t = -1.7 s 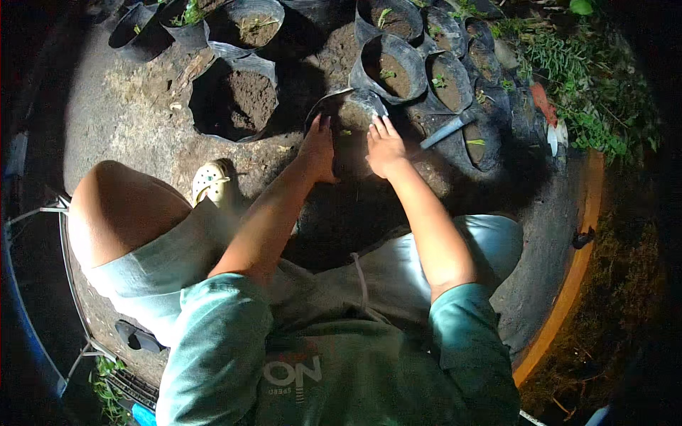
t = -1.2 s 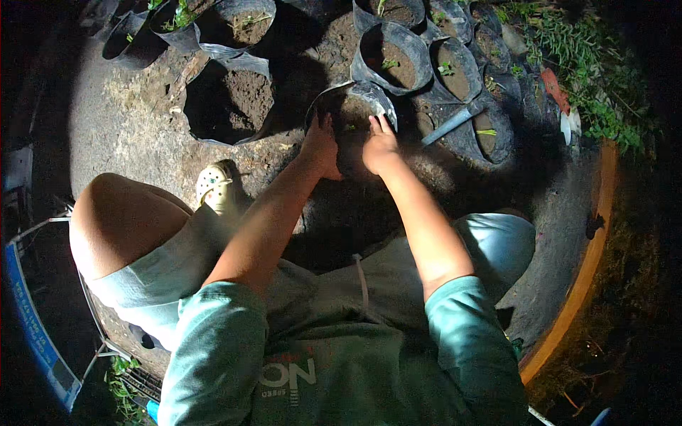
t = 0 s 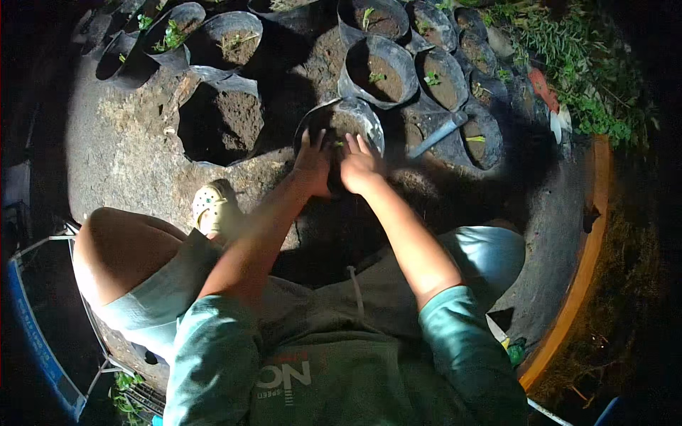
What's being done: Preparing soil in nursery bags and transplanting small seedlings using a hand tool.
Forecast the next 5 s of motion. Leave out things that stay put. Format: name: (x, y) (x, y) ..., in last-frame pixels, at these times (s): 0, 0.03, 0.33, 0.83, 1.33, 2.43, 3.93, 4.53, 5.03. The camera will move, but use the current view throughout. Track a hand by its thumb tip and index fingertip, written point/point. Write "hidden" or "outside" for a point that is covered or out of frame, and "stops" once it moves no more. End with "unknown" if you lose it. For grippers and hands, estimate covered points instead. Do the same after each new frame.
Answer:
right hand: (347, 170)/(352, 170) (348, 169)/(352, 168) (344, 161)/(342, 154) (348, 165)/(343, 153) (350, 176)/(344, 156) (348, 175)/(341, 159) (342, 186)/(339, 178) (340, 180)/(336, 168) (337, 173)/(334, 158)

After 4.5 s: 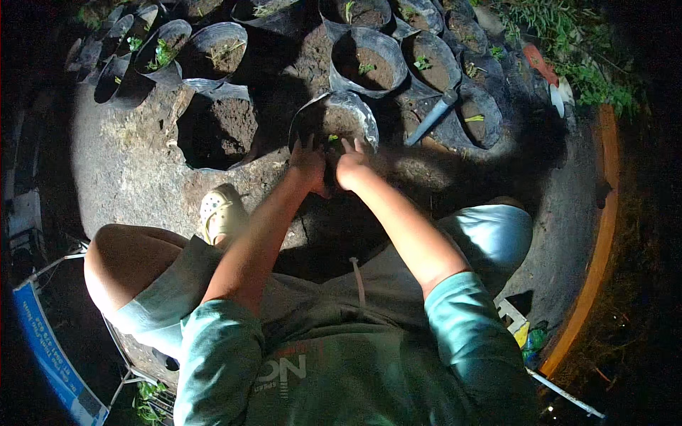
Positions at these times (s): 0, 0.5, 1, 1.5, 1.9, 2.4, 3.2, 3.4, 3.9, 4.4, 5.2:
left hand: (323, 198)/(328, 150) (327, 197)/(331, 150) (325, 197)/(329, 149) (320, 197)/(325, 156) (317, 199)/(329, 157) (316, 201)/(327, 161) (316, 203)/(325, 164) (321, 205)/(328, 164) (319, 203)/(322, 154) (329, 198)/(321, 144) (327, 192)/(322, 136)
right hand: (342, 173)/(337, 162) (340, 167)/(335, 153) (339, 170)/(337, 157) (338, 185)/(334, 171) (331, 189)/(331, 172) (335, 186)/(336, 180) (336, 182)/(338, 179) (337, 186)/(342, 184) (340, 180)/(342, 173) (354, 152)/(348, 145) (350, 141)/(349, 127)

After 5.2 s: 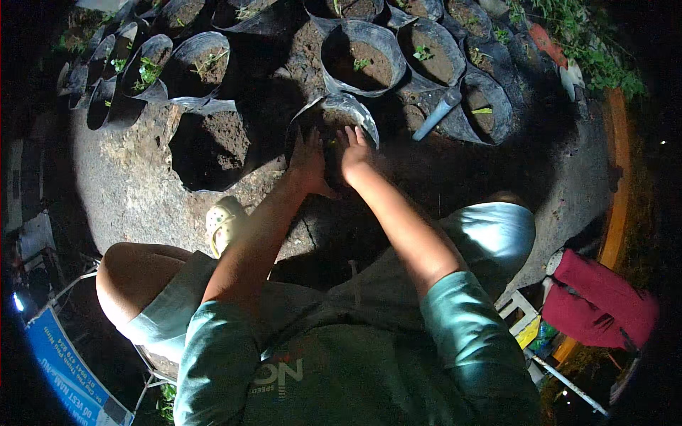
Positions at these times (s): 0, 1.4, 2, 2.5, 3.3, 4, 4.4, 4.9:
left hand: (329, 199)/(321, 140) (331, 198)/(327, 135) (331, 198)/(329, 133) (333, 197)/(321, 136) (335, 191)/(329, 146) (299, 159)/(290, 162) (295, 161)/(299, 174) (304, 158)/(305, 167)
right hand: (352, 141)/(350, 125) (344, 142)/(337, 123) (346, 146)/(333, 127) (347, 171)/(351, 153) (352, 200)/(364, 185) (371, 174)/(385, 157) (359, 151)/(374, 148) (368, 158)/(368, 158)

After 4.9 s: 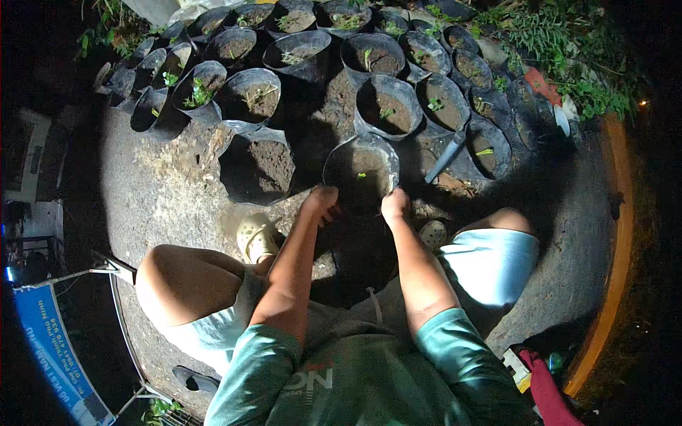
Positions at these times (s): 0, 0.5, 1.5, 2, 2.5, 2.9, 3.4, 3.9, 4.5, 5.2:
white-stained black nursery bag with seedling: (360, 174) (355, 161) (314, 108) stops
black nursery bag of loose soil: (257, 165) (257, 165) (257, 165) (257, 165) (257, 165) (257, 165) (258, 168) (283, 178) (343, 182) (347, 178)
left hand: (334, 190)/(333, 199) (323, 168)/(330, 178) (324, 131)/(316, 143) (288, 138)/(296, 141) (218, 178)/(206, 191) (227, 189)/(225, 204) (233, 195)/(228, 200) (271, 218)/(267, 218) (300, 186)/(291, 193) (304, 180)/(298, 179)
right hand: (389, 194)/(388, 195) (381, 182)/(377, 173) (346, 168)/(336, 164) (372, 245)/(376, 239) (355, 228)/(361, 226) (312, 179)/(315, 188) (278, 179)/(286, 181) (322, 175)/(324, 178) (380, 188)/(382, 190) (381, 183)/(376, 189)

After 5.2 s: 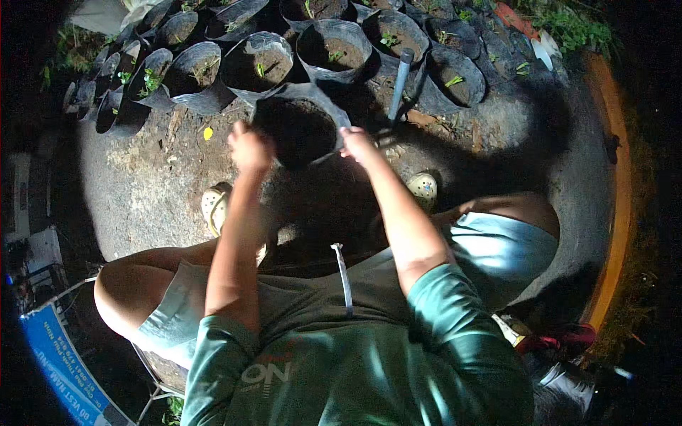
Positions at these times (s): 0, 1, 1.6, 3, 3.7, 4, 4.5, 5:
black nursery bag of loose soil: (297, 126) (320, 113) (314, 113) (279, 137) (276, 127) (335, 118) (273, 129) (306, 117)
left hand: (258, 138)/(253, 139) (276, 123)/(268, 119) (278, 129)/(271, 126) (243, 149)/(238, 149) (248, 154)/(241, 161) (303, 137)/(292, 133) (246, 148)/(239, 150) (266, 131)/(254, 133)
right hand: (339, 127)/(336, 135) (353, 127)/(352, 134) (350, 123)/(351, 130) (293, 150)/(297, 155) (304, 112)/(308, 120) (371, 120)/(372, 126) (293, 129)/(293, 135) (340, 121)/(339, 125)

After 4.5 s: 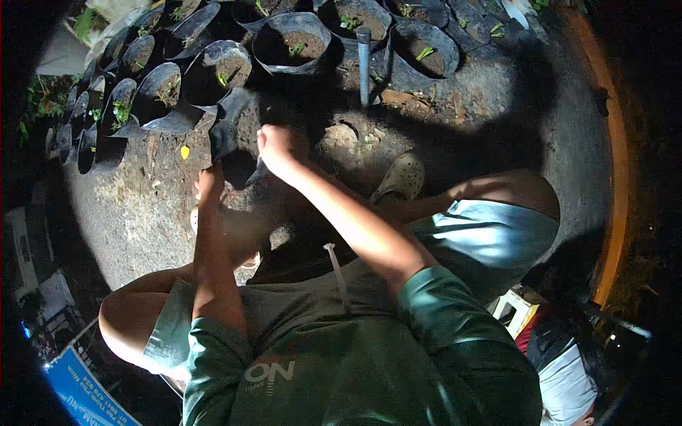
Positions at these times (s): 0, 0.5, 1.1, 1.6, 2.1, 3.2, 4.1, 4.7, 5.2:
black nursery bag of loose soil: (245, 136) (274, 118) (302, 109) (277, 121) (246, 131) (291, 113) (230, 141) stops
hand trowel with blue-grey handle: (364, 79) (364, 79) (364, 79) (364, 79) (364, 79) (364, 79) (362, 55) (263, 128) (257, 131)
left hand: (224, 159)/(218, 162) (239, 139)/(228, 143) (274, 130)/(262, 133) (252, 136)/(243, 144) (223, 152)/(221, 161) (255, 132)/(244, 137) (249, 138)/(251, 149) (229, 134)/(238, 146) (221, 128)/(231, 139)
right hand: (263, 132)/(265, 138) (309, 116)/(310, 119) (341, 102)/(342, 108) (298, 116)/(301, 121) (268, 126)/(280, 132) (346, 97)/(356, 99) outside (233, 75)/(255, 85) (227, 86)/(250, 95)

